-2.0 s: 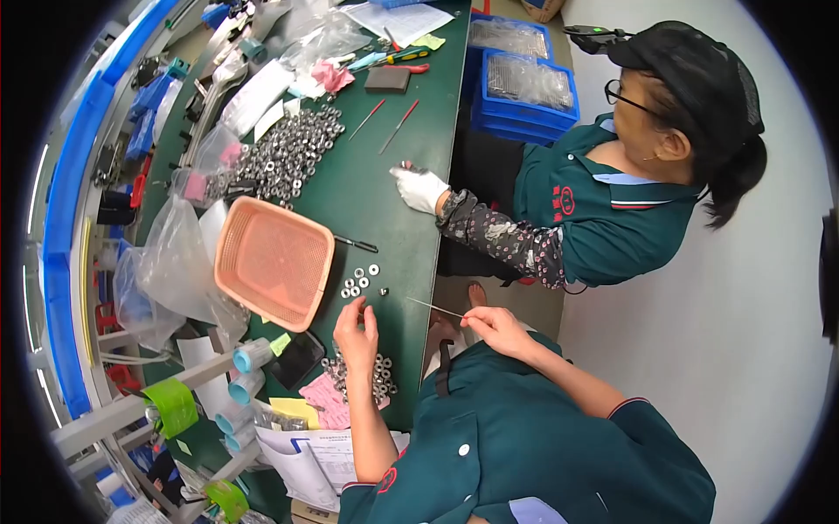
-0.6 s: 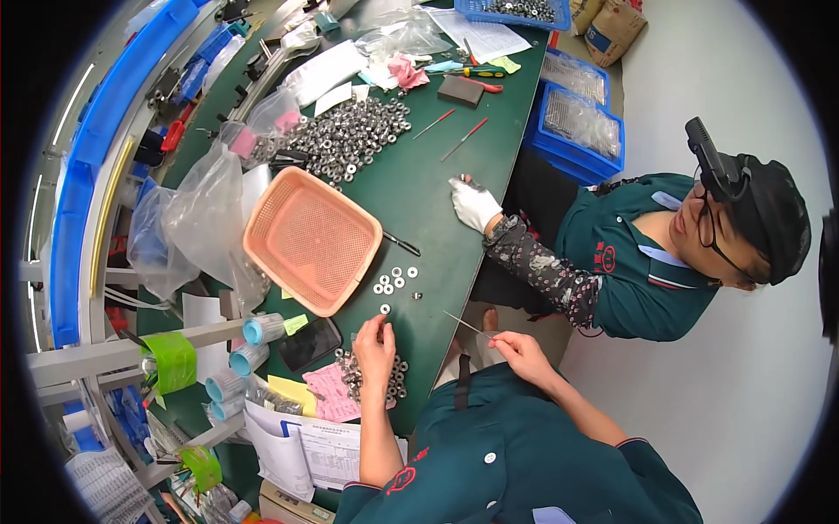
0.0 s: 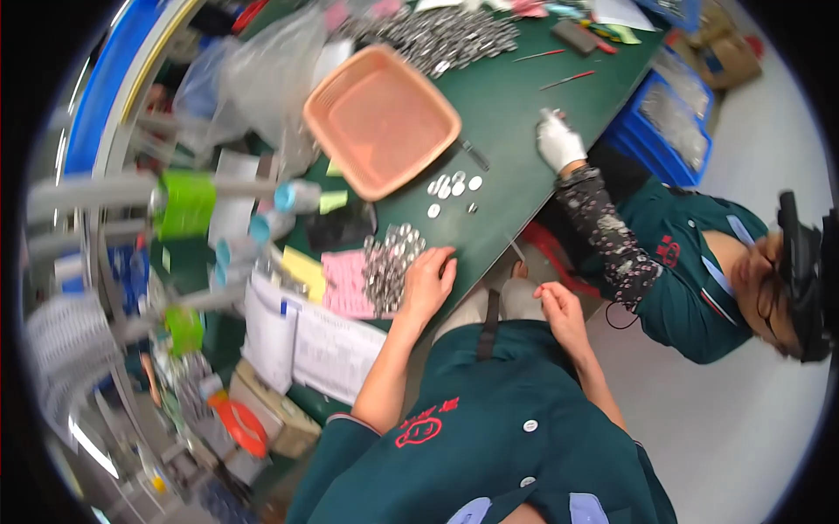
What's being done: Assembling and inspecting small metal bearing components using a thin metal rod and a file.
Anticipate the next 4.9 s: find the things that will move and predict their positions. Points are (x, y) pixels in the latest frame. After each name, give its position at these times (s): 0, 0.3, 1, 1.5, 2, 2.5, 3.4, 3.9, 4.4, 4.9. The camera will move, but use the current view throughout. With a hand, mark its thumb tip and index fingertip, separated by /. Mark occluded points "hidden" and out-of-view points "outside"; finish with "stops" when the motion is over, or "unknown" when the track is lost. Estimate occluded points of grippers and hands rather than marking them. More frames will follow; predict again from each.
thin needle file with red handle: (520, 255) (495, 292) (386, 472) (369, 492) (381, 506) (343, 505) (339, 482) (361, 448) (418, 407) (458, 368)
red plastic stool: hidden hidden (314, 386) (314, 386) (314, 386) (337, 391) (400, 398) (502, 342) (540, 283) (552, 273)
left hand: (448, 262)/(447, 253) (432, 346)/(426, 341) (401, 476)/(401, 468) (367, 496)/(368, 491) (381, 511)/(381, 508) (340, 506)/(344, 505) (330, 481)/(332, 486) (358, 448)/(360, 447) (408, 415)/(413, 413) (453, 372)/(457, 366)
right hand: (539, 293)/(533, 299) (516, 306)/(513, 315) (400, 471)/(408, 473) (365, 473)/(375, 472) (334, 407)/(344, 403) (329, 414)/(335, 414) (410, 402)/(407, 412) (540, 357)/(529, 348) (581, 301)/(568, 288) (580, 295)/(584, 294)

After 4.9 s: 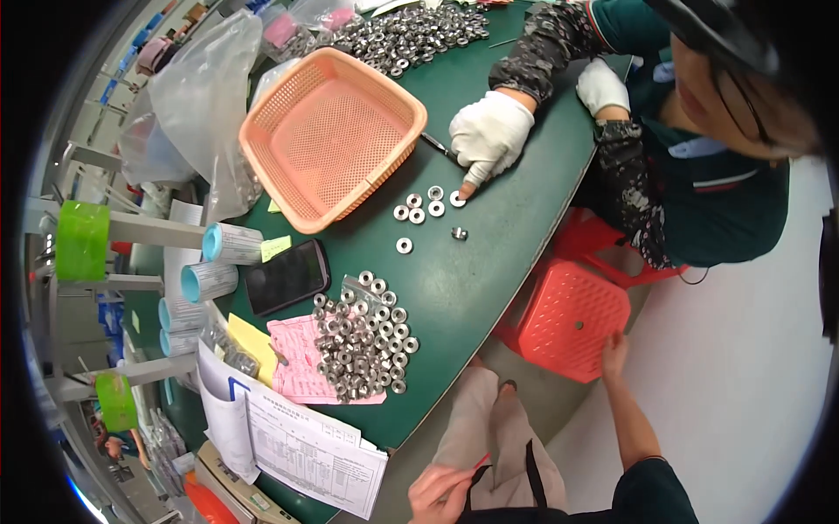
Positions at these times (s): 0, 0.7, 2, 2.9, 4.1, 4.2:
thin needle file with red handle: (469, 472) (497, 361) (542, 178) (498, 161) (502, 183) (501, 183)
red plastic stool: (566, 318) (519, 287) hidden hidden hidden hidden
small metal bearing ring: (460, 233) (460, 233) (460, 233) (460, 233) (450, 249) (449, 250)
left hand: (463, 478)/(468, 470) (494, 363)/(492, 345) (480, 312)/(467, 302) (455, 311)/(448, 307) (450, 263)/(438, 258) (449, 265)/(436, 260)
right hand: (604, 335)/(608, 333) (512, 363)/(510, 358) (560, 200)/(553, 197) (531, 177)/(528, 175) (536, 191)/(532, 182) (536, 190)/(531, 181)

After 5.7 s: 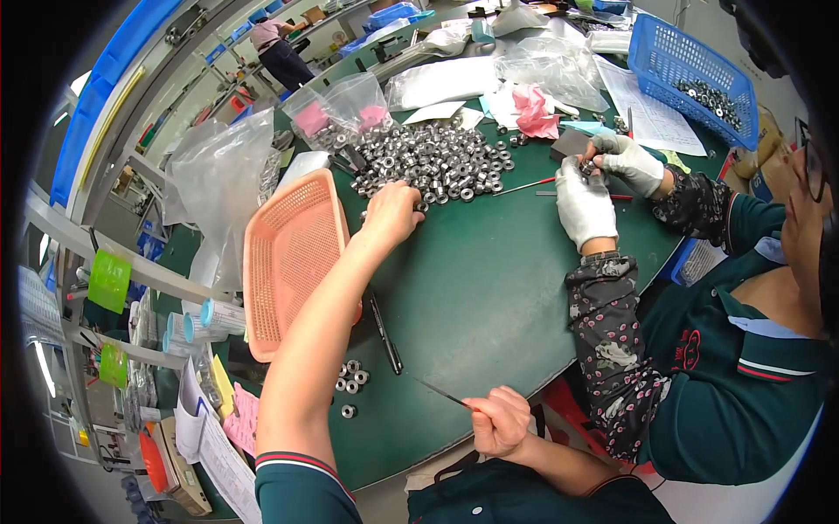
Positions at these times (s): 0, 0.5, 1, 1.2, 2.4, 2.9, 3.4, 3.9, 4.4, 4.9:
thin needle file with red handle: (448, 397) (460, 381) (480, 356) (470, 360) (461, 358) (448, 372) (446, 382) (443, 385) (452, 378) (462, 370)
small metal bearing ring: (421, 207) (426, 211) (402, 337) (405, 339) (401, 344) (402, 342) (397, 351) (398, 352) (404, 348) (402, 342)
left hand: (413, 214)/(410, 204) (423, 225)/(417, 217) (387, 350)/(397, 319) (388, 350)/(403, 322) (383, 346)/(410, 330) (384, 343)/(411, 328) (380, 350)/(402, 336) (384, 354)/(404, 336) (392, 355)/(411, 334) (394, 353)/(404, 328)
right hand: (466, 409)/(465, 401) (476, 403)/(474, 397) (489, 393)/(481, 389) (484, 393)/(476, 389) (483, 398)/(483, 385) (486, 399)/(480, 391) (477, 405)/(474, 398) (476, 406)/(475, 395) (480, 401)/(478, 389) (496, 397)/(490, 388)

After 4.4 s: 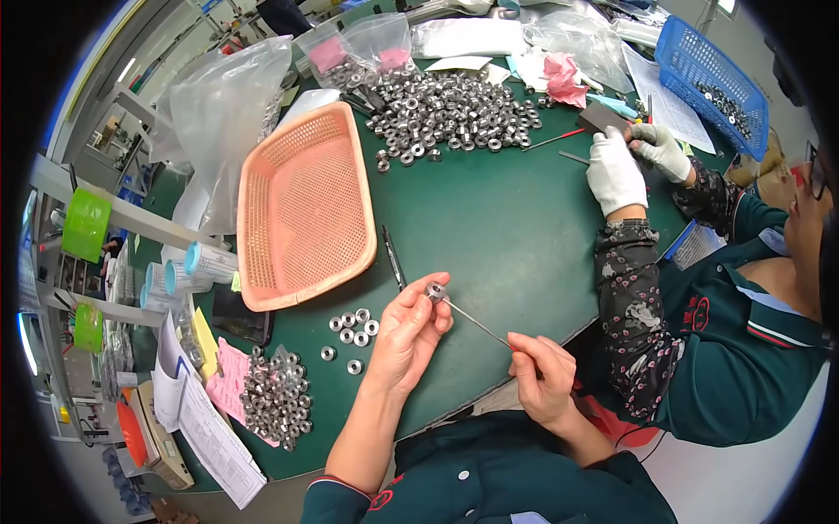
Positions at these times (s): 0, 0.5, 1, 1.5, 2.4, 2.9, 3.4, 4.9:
thin needle file with red handle: (481, 326) (491, 319) (474, 314) (487, 292) (503, 295) (493, 296) (480, 300) (491, 303)
small metal bearing ring: (435, 292) (432, 285) (420, 295) (438, 283) (448, 276) (442, 277) (434, 289) (440, 283)
left hand: (422, 299)/(441, 277) (424, 297)/(432, 270) (413, 305)/(417, 277) (433, 297)/(427, 268) (442, 286)/(437, 261) (431, 284)/(434, 266) (424, 292)/(423, 275) (426, 290)/(432, 270)
right hand: (509, 351)/(509, 339) (524, 348)/(521, 338) (512, 343)/(510, 334) (519, 323)/(517, 314) (533, 324)/(531, 312) (526, 324)/(523, 312) (514, 328)/(514, 319) (526, 329)/(524, 319)

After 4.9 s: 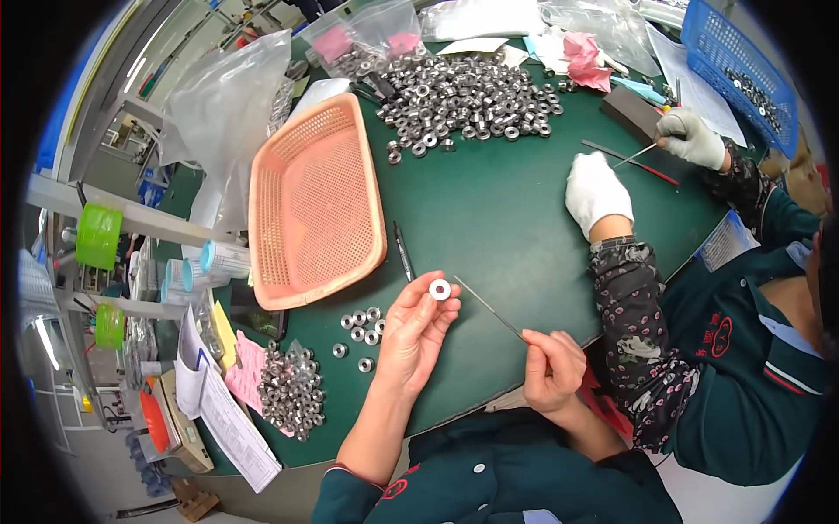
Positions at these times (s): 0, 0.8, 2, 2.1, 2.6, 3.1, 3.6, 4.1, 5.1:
thin needle file with red handle: (493, 312) (498, 310) (498, 306) (499, 305) (485, 315) (493, 326) (486, 344) (484, 339) (496, 319)
small metal bearing ring: (440, 290) (444, 289) (449, 297) (451, 298) (450, 307) (432, 327) (427, 324) (423, 325) (448, 316)
left hand: (426, 298)/(434, 275) (427, 292)/(448, 273) (459, 310)/(451, 282) (459, 310)/(452, 281) (447, 313)/(457, 292) (410, 323)/(440, 313) (403, 322)/(434, 322) (392, 323)/(420, 324) (438, 329)/(441, 302)
right hand: (528, 341)/(525, 332) (530, 339)/(528, 330) (531, 336)/(529, 327) (531, 336)/(529, 327) (523, 341)/(516, 331) (525, 360)/(521, 352) (523, 378)/(515, 371) (517, 368)/(509, 360) (527, 356)/(521, 346)

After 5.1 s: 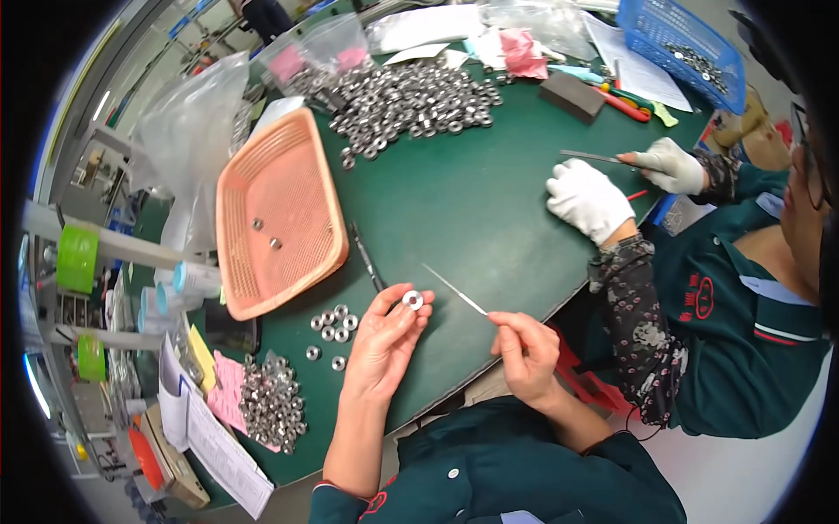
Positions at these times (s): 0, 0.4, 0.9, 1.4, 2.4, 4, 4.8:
thin needle file with red handle: (460, 295) (459, 295) (462, 296) (461, 296) (466, 327) (468, 323) (408, 315)
small metal bearing ring: (413, 300) (414, 303) (411, 305) (414, 308) (417, 317) (415, 333) (407, 338)
left hand: (405, 312)/(405, 288) (408, 315)/(408, 291) (409, 319)/(403, 291) (413, 321)/(402, 289) (421, 327)/(401, 291) (415, 336)/(386, 299) (401, 352)/(389, 327)
right hand: (497, 327)/(489, 317) (496, 326)/(488, 317) (498, 328)/(491, 317) (498, 327)/(489, 318) (511, 349)/(499, 343) (503, 355)/(495, 327) (413, 350)/(416, 330)

